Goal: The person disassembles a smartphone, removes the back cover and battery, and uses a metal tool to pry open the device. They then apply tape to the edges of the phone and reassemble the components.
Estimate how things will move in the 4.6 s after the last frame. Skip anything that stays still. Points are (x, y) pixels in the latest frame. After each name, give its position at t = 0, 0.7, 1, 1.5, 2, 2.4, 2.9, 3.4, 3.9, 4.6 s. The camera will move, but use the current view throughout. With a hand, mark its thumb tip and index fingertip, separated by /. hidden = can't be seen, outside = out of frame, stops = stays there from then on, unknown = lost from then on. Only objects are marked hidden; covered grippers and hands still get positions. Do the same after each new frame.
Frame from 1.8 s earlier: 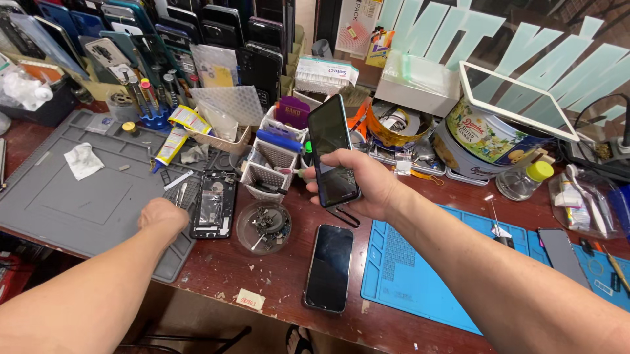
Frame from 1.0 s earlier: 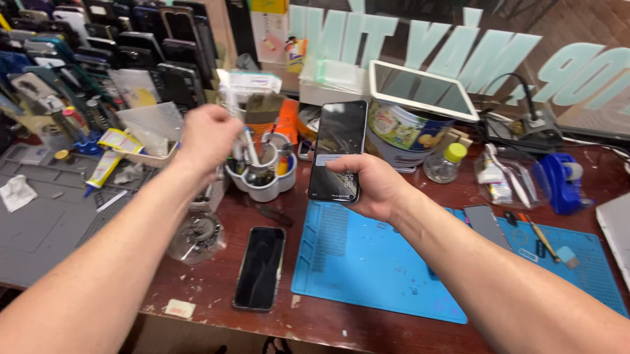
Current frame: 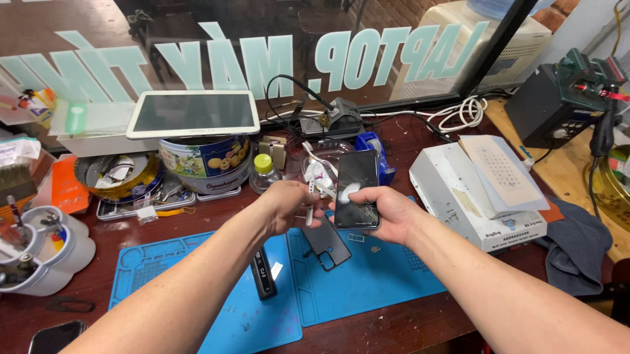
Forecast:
black smartphone: (356, 189) (420, 159) (439, 144) (462, 129) (474, 127) (482, 123) (484, 123) (481, 136) (471, 146) (466, 149)
flat metal pry tool: (311, 204) (390, 163) (413, 154) (452, 126) (487, 114) (510, 106) (539, 130) (534, 134) (547, 123) (544, 127)
metal tweezers: (321, 193) (299, 221) (338, 221) stops
left hand: (315, 198)/(317, 198) (287, 226)/(285, 231) (337, 162)/(325, 175) (440, 130)/(441, 132) (457, 129)/(463, 133) (480, 124)/(479, 118) (497, 94)/(487, 104) (496, 108)/(464, 121) (487, 117)/(430, 127) (477, 121)/(426, 137)
right hand: (354, 194)/(336, 199) (417, 161)/(408, 167) (433, 154)/(422, 154) (483, 117)/(467, 127) (506, 107)/(495, 110) (543, 107)/(537, 104) (560, 101)/(550, 109) (539, 121)/(531, 126) (549, 119)/(533, 124) (526, 135)/(522, 134)

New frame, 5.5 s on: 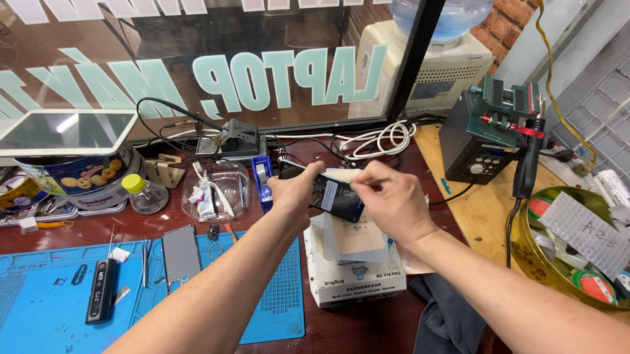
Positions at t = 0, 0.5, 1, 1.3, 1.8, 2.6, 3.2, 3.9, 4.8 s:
black smartphone: (323, 191) (326, 189) (326, 189) (326, 190) (323, 192) (321, 191) (330, 193) (322, 190) (338, 186)
flat metal pry tool: (366, 182) (376, 154) (362, 154) (360, 154) (349, 160) (334, 180) (363, 158) (333, 173) (354, 133)
left hand: (324, 163)/(290, 176) (326, 159)/(292, 170) (312, 158)/(292, 170) (311, 159)/(294, 172) (306, 163)/(304, 175) (309, 161)/(306, 171) (308, 161)/(307, 173) (309, 160)/(305, 171) (326, 160)/(317, 161)
right hand: (358, 186)/(362, 184) (352, 162)/(355, 161) (338, 164)/(343, 162) (336, 164)/(340, 162) (327, 168)/(332, 168) (325, 179)/(329, 175) (341, 168)/(345, 165) (325, 178)/(329, 175) (326, 144)/(332, 143)

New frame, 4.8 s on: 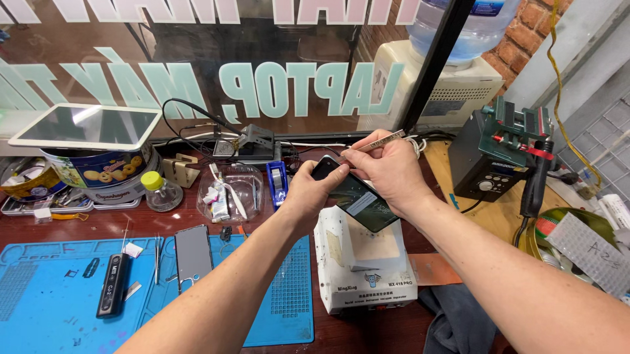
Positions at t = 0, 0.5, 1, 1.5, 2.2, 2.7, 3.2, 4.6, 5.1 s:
black smartphone: (354, 194) (347, 190) (356, 196) (382, 197) (355, 203) (360, 201) (360, 205) (348, 197) (357, 193)
flat metal pry tool: (376, 144) (358, 161) (418, 168) (407, 192) (421, 207) (424, 198) (419, 200) (411, 203) (439, 185)
left hand: (346, 168)/(335, 169) (355, 161)/(339, 164) (365, 206)/(359, 165) (373, 215)/(376, 173) (379, 217)/(383, 185) (378, 206)/(367, 191) (377, 211)/(363, 196) (391, 206)/(365, 199) (387, 207)/(368, 182)
right hand: (349, 152)/(354, 151) (349, 155)/(354, 152) (395, 168)/(395, 169) (394, 187)/(398, 185) (394, 215)/(388, 209) (405, 203)/(395, 204) (402, 203)/(393, 210) (402, 202)/(398, 194) (414, 187)/(408, 182)

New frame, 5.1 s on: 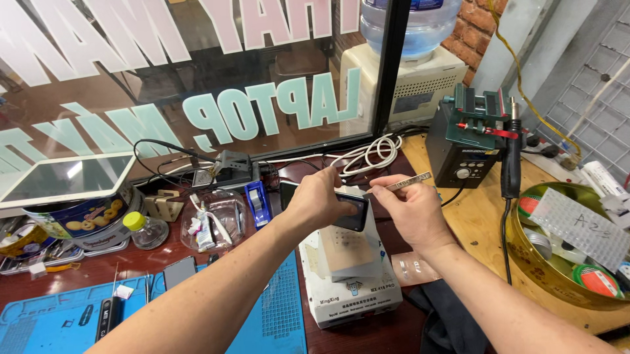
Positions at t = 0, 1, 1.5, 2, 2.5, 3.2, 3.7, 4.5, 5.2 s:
black smartphone: (326, 206) (345, 219) (348, 218) (342, 212) (342, 215) (337, 215) (340, 216) (342, 212) (342, 196)
flat metal pry tool: (399, 185) (347, 203) (347, 199) (362, 175) (327, 171) (310, 179) (323, 171) (335, 181) (346, 163)
white phone midframe: hidden hidden hidden hidden hidden hidden hidden (331, 204) (344, 195)
left hand: (355, 215)/(335, 193) (349, 215)/(337, 199) (343, 213)/(326, 199) (327, 199)/(319, 191) (330, 201)/(323, 193) (323, 193)/(317, 190) (322, 189)/(307, 191) (318, 192)/(304, 191) (309, 172)/(319, 176)
right hand: (376, 191)/(371, 187) (350, 207)/(344, 197) (348, 198)/(344, 194) (345, 186)/(343, 185) (317, 179)/(316, 178) (309, 183)/(307, 180) (315, 177)/(314, 175) (337, 197)/(335, 199) (337, 179)/(343, 189)

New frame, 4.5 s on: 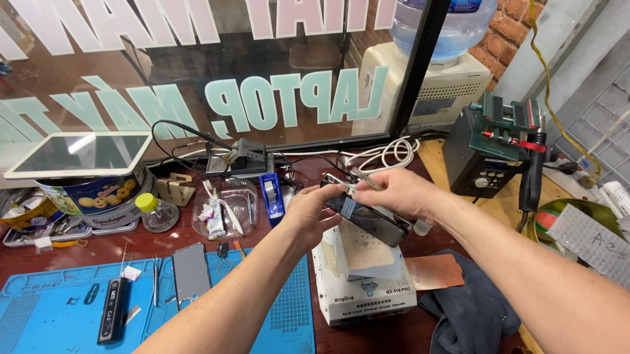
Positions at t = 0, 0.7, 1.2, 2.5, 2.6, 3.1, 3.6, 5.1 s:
black smartphone: (363, 211) (365, 195) (340, 212) (158, 257) (169, 257) (251, 225) (330, 206) (356, 217)
flat metal pry tool: (366, 179) (383, 162) (384, 168) (216, 264) (223, 255) (297, 276) (288, 270) (288, 270)
white phone midframe: (366, 202) (386, 193) (384, 194) (203, 288) (205, 289) (206, 282) stops
small black speaker module: hidden hidden (339, 246) (169, 283) (177, 285) (251, 261) (335, 248) (362, 250)
left hand: (341, 188)/(324, 186) (335, 167)/(343, 172) (328, 172)/(346, 181) (141, 247)/(154, 240) (152, 248)/(167, 241) (237, 219)/(245, 208) (322, 196)/(333, 188) (346, 207)/(339, 204)
right hand: (361, 196)/(358, 198) (365, 177)/(369, 188) (368, 179)/(368, 190) (219, 275)/(229, 280) (230, 260)/(239, 267) (289, 254)/(295, 253) (356, 181)/(350, 184) (383, 212)/(384, 198)

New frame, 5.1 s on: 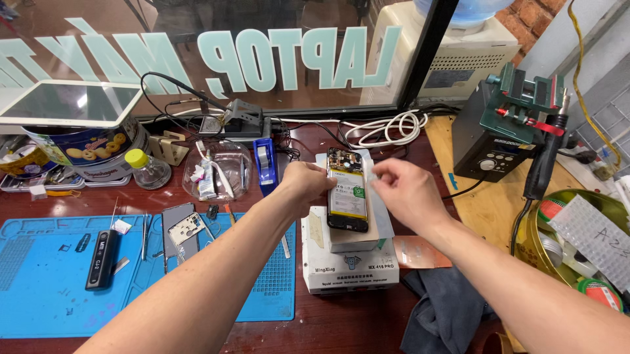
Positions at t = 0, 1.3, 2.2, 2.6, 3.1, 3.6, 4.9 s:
metal tweezers: (145, 237) (145, 237) (145, 237) (145, 237) (140, 224) (271, 187) (350, 228)
small black speaker module: (348, 223) (341, 213) (236, 252) (252, 265) (252, 265) (252, 265) hidden
left hand: (336, 179)/(330, 174) (334, 225)/(328, 219) (234, 252)/(232, 246) (241, 249)/(230, 253) (146, 236)/(140, 241) (291, 221)/(289, 222) (338, 221)/(333, 213)
right hand: (374, 186)/(376, 172) (360, 226)/(367, 219) (303, 214)/(303, 212) (267, 234)/(270, 234) (251, 226)/(254, 228) (279, 183)/(279, 178) (357, 228)/(357, 223)

